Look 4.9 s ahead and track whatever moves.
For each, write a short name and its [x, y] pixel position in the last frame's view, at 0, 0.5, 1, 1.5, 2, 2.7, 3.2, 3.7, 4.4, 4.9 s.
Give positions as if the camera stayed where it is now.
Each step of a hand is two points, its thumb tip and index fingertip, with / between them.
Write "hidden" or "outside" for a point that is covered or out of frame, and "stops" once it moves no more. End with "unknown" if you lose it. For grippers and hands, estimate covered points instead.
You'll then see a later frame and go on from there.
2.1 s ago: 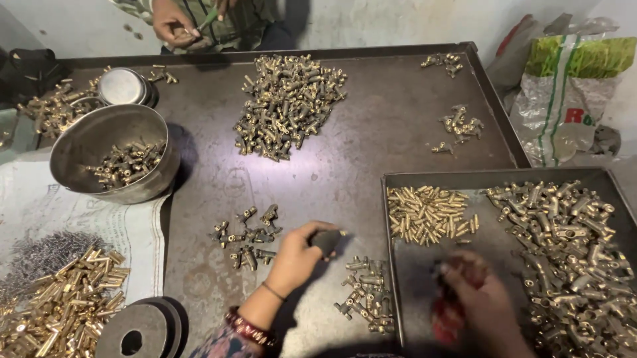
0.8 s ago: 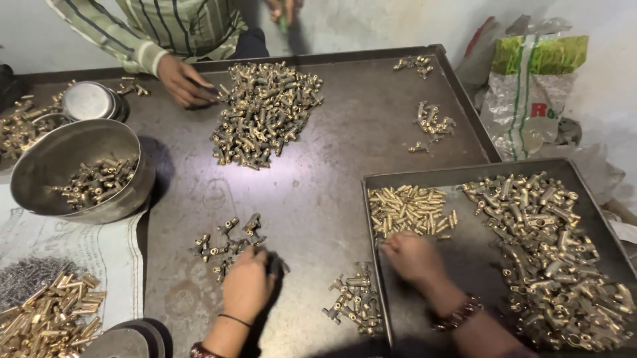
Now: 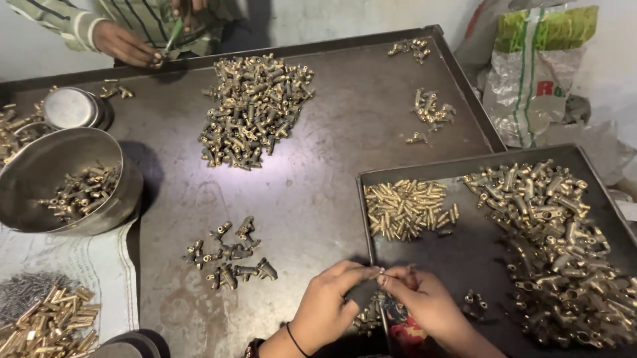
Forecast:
red-handled hand tool: [400, 316] [390, 303] [435, 304] [427, 307] [416, 318] [409, 301] [427, 329] [487, 242] [417, 292] [406, 316]
dark sandpaper piece: [347, 289] [355, 300] [325, 260] [333, 289] [343, 268] [351, 302] [262, 255] [271, 251] [370, 294] [362, 313]
brass valve body: hidden hidden hidden hidden [347, 266] [364, 297] [256, 241] hidden hidden hidden
small brass pin: [381, 271] [362, 275] [349, 256] [401, 271] [386, 288] [381, 295] hidden hidden hidden hidden
small brass pin: hidden hidden hidden hidden hidden hidden hidden hidden [388, 290] [369, 280]
left hand: [360, 295]/[376, 269] [364, 290]/[367, 297] [335, 256]/[348, 252] [340, 288]/[329, 282] [348, 277]/[339, 263] [368, 310]/[370, 283] [269, 260]/[264, 242] [272, 264]/[263, 229] [375, 293]/[386, 287] [370, 306]/[373, 310]
right hand: [390, 280]/[382, 279] [380, 302]/[378, 282] [430, 269]/[425, 267] [413, 282]/[409, 271] [400, 294]/[393, 279] [389, 299]/[390, 287] [421, 334]/[432, 331] [470, 246]/[477, 236] [399, 299]/[398, 278] [393, 318]/[391, 301]

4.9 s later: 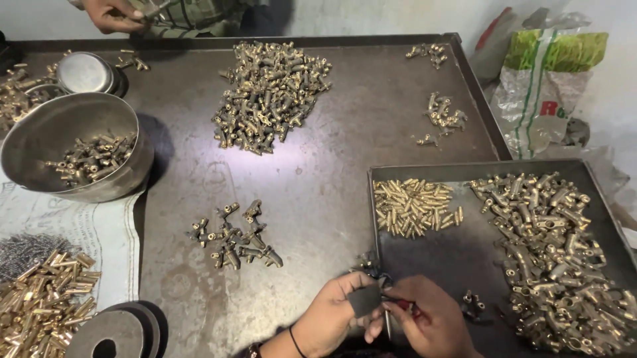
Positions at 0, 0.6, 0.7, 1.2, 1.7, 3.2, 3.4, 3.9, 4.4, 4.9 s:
red-handled hand tool: [406, 306] [462, 264] [472, 271] [405, 293] [424, 306] [479, 217] [476, 214] [411, 289] [418, 313] [440, 291]
dark sandpaper piece: [364, 299] [336, 268] [328, 267] [362, 286] [321, 308] [341, 243] [384, 281] [379, 280] [373, 300] [329, 259]
small brass pin: [373, 269] [353, 256] [344, 253] [374, 270] [396, 282] hidden hidden hidden hidden hidden
small brass pin: hidden hidden hidden hidden [464, 212] [464, 212] [463, 212] [432, 236] [376, 276] [351, 241]
left hand: [373, 293]/[376, 298] [343, 262]/[348, 251] [337, 261]/[343, 250] [365, 280]/[369, 268] [323, 305]/[331, 291] [335, 248]/[346, 233] [382, 277]/[392, 265] [385, 277]/[390, 273] [380, 294]/[386, 299] [344, 253]/[349, 246]
right hand: [393, 307]/[392, 291] [454, 261]/[457, 255] [456, 274]/[462, 263] [384, 295]/[382, 267] [409, 289]/[407, 270] [469, 223]/[477, 214] [465, 216]/[477, 208] [401, 285]/[406, 271] [400, 307]/[401, 290] [442, 274]/[437, 272]

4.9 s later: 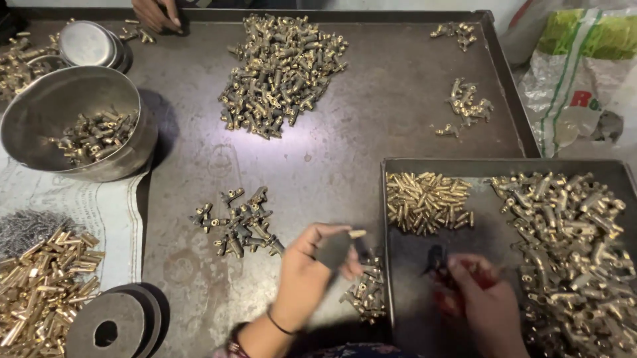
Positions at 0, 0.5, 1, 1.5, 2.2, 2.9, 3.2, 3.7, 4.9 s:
red-handled hand tool: [448, 286] [425, 299] [437, 296] [420, 294] [455, 260] [482, 235] [427, 289] [417, 301] [446, 295]
dark sandpaper piece: [333, 249] [378, 288] [356, 283] [362, 293] [253, 222] [370, 255] [382, 265] [372, 289] [370, 255]
small brass pin: [356, 234] [398, 300] [415, 283] [378, 279] hidden hidden hidden hidden hidden
small brass pin: hidden hidden hidden hidden hidden hidden [405, 254] hidden [431, 263]
left hand: [349, 243]/[355, 236] [383, 288]/[393, 268] [358, 283]/[363, 266] [366, 290]/[380, 256] [250, 225]/[247, 205] [368, 257]/[383, 238] [386, 264]/[397, 248] [379, 283]/[380, 292] [375, 253]/[370, 240]
right hand: [452, 269]/[447, 266] [409, 311]/[402, 300] [427, 289]/[420, 276] [398, 292]/[398, 278] [483, 243]/[487, 234] [465, 228]/[474, 223] [423, 259]/[419, 251] [398, 299]/[404, 284] [440, 273]/[437, 263]

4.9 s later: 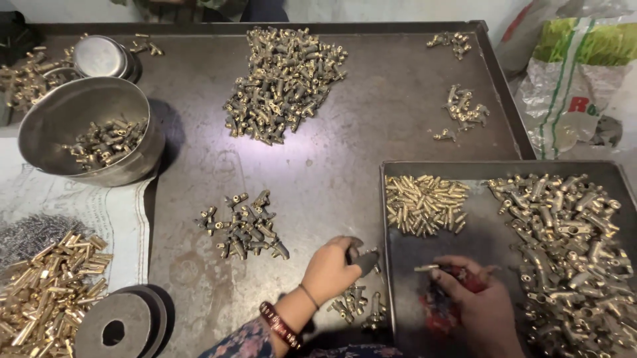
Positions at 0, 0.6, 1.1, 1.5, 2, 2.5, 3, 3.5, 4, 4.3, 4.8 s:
red-handled hand tool: [441, 300] [419, 289] [420, 277] [415, 290] [422, 279] [417, 286] [411, 295] [404, 305] [431, 298] [413, 315] [443, 298]
dark sandpaper piece: [365, 263] [360, 267] [354, 275] [353, 293] [259, 230] [298, 234] [374, 283] [359, 294] [324, 252] [363, 297] [330, 288]
brass valve body: hidden [360, 254] [360, 261] [360, 280] [255, 213] hidden hidden hidden hidden hidden hidden
small brass pin: [426, 268] [393, 266] [390, 267] [381, 282] [269, 211] hidden hidden hidden hidden hidden hidden
small brass pin: hidden hidden hidden hidden hidden hidden hidden hidden [349, 248] [376, 306] [428, 254]
left hand: [370, 260]/[365, 247] [364, 264]/[365, 242] [359, 276]/[366, 250] [362, 289]/[366, 256] [263, 230]/[259, 202] [296, 235]/[301, 217] [377, 282]/[383, 278] [365, 287]/[365, 292] [333, 248]/[346, 239] [366, 291]/[378, 268] [338, 284]/[334, 274]
right hand: [435, 279]/[432, 269] [408, 275]/[405, 263] [403, 279]/[402, 265] [397, 292]/[396, 277] [417, 276]/[414, 261] [446, 218]/[456, 215] [395, 287]/[400, 267] [387, 295]/[389, 279] [428, 279]/[420, 269] [392, 305]/[388, 297] [437, 267]/[433, 257]

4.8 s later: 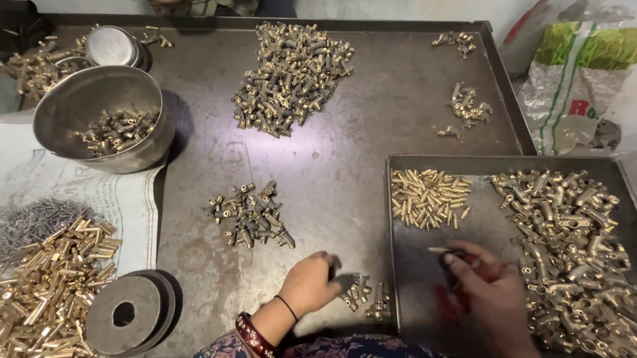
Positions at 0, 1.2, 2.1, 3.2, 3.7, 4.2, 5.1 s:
red-handled hand tool: [453, 293] [441, 283] hidden [428, 295] [441, 286] [423, 283] hidden
dark sandpaper piece: [339, 281] [248, 224] [385, 262] [371, 269] [368, 278] [364, 288] [265, 246]
small brass pin: hidden hidden hidden [387, 281] [414, 256] [395, 277] hidden
left hand: [348, 278]/[343, 268] [248, 229]/[247, 210] [387, 264]/[396, 250] [370, 261]/[382, 245] [367, 300]/[358, 281] [368, 286]/[375, 269] [259, 252]/[249, 237]
right hand: [447, 262]/[443, 252] [439, 277]/[440, 264] [409, 261]/[414, 249] [411, 274]/[403, 256] [430, 263]/[425, 252] [407, 286]/[404, 271] [475, 219]/[490, 223]

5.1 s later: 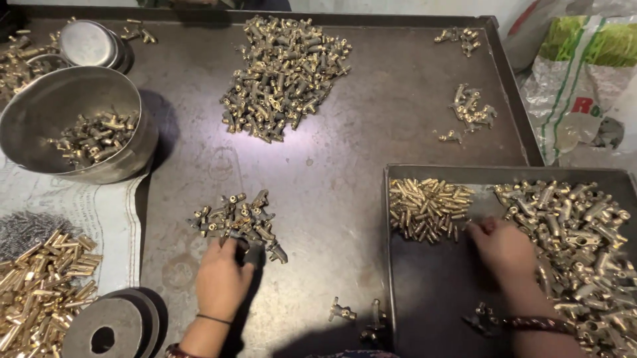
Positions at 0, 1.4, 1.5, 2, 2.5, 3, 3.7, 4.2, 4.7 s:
red-handled hand tool: hidden [440, 300] [426, 307] [454, 303] [404, 312] [447, 302] hidden hidden [459, 319]
dark sandpaper piece: [253, 256] [327, 264] [338, 265] [336, 316] [343, 312] [317, 276] [346, 235] [411, 275] [408, 297]
brass valve body: [342, 311] [342, 311] [342, 311] [346, 318] [363, 302] [321, 268] hidden hidden hidden
small brass pin: hidden [349, 266] [358, 272] [433, 262] [377, 302] [335, 267] hidden hidden hidden
left hand: [247, 262]/[237, 247] [340, 263]/[347, 264] [348, 267]/[359, 258] [334, 316]/[353, 303] [350, 312]/[356, 292] [315, 279]/[327, 261] [338, 242]/[352, 226] [419, 276]/[423, 269] [422, 296]/[427, 300]
right hand: [471, 226]/[486, 230] [434, 276]/[431, 273] [422, 287]/[419, 276] [444, 277]/[438, 267] [393, 317]/[388, 299] [422, 303]/[426, 274] [457, 238]/[462, 232] [433, 283]/[441, 268] [442, 310]/[451, 298]

